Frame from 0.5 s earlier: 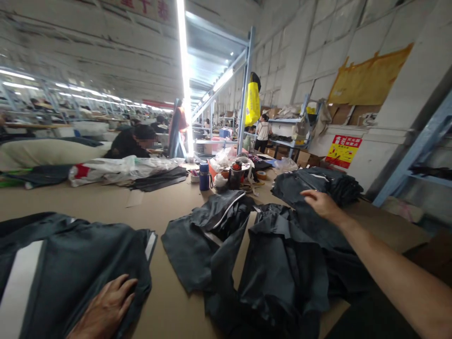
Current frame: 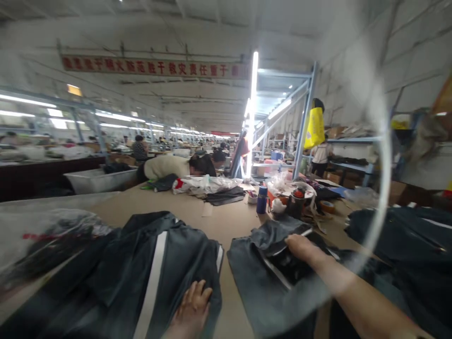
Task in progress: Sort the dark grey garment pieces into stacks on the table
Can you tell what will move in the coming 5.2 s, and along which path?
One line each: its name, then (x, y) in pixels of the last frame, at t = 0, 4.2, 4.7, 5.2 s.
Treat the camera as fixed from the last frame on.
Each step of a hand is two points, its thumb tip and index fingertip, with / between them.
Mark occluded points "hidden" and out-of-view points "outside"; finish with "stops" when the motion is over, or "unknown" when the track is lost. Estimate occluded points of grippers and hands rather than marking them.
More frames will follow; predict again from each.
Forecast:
dark grey fabric panel with pale strip: (286, 243) outside outside outside
right hand: (291, 244)/(288, 247) (326, 338)/outside outside (328, 296)/(319, 298)

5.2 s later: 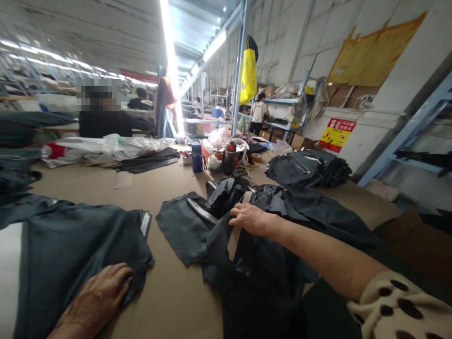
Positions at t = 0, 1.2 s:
dark grey fabric panel with beige strip: (254, 247) (138, 254)
left hand: (128, 280)/(130, 273) (167, 264)/(165, 247)
right hand: (239, 224)/(233, 227) (162, 264)/(170, 260)

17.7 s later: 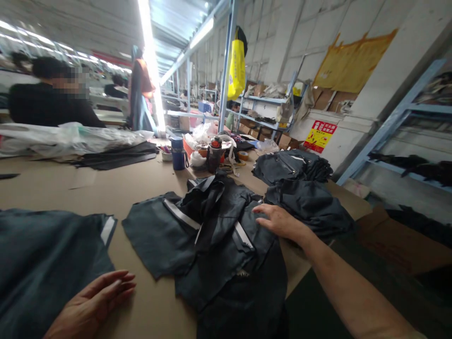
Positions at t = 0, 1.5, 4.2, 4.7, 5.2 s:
dark grey fabric panel with white strip: (230, 231) (150, 285) (168, 302) (105, 337) (219, 235)
right hand: (258, 221)/(252, 212) (196, 295)/(189, 276) (150, 273)/(163, 281) (136, 261)/(149, 265) unknown

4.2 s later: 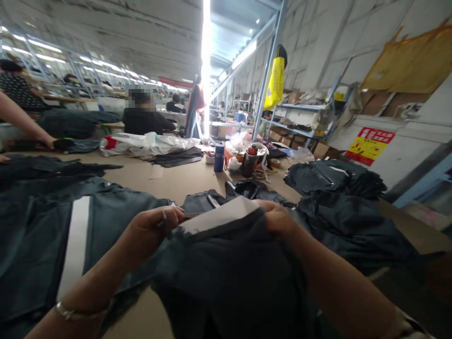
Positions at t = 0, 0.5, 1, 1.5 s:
dark grey fabric panel with white strip: (226, 264) (190, 274) (271, 219) (316, 189)
right hand: (226, 234)/(230, 244) (211, 228)/(216, 234) unknown

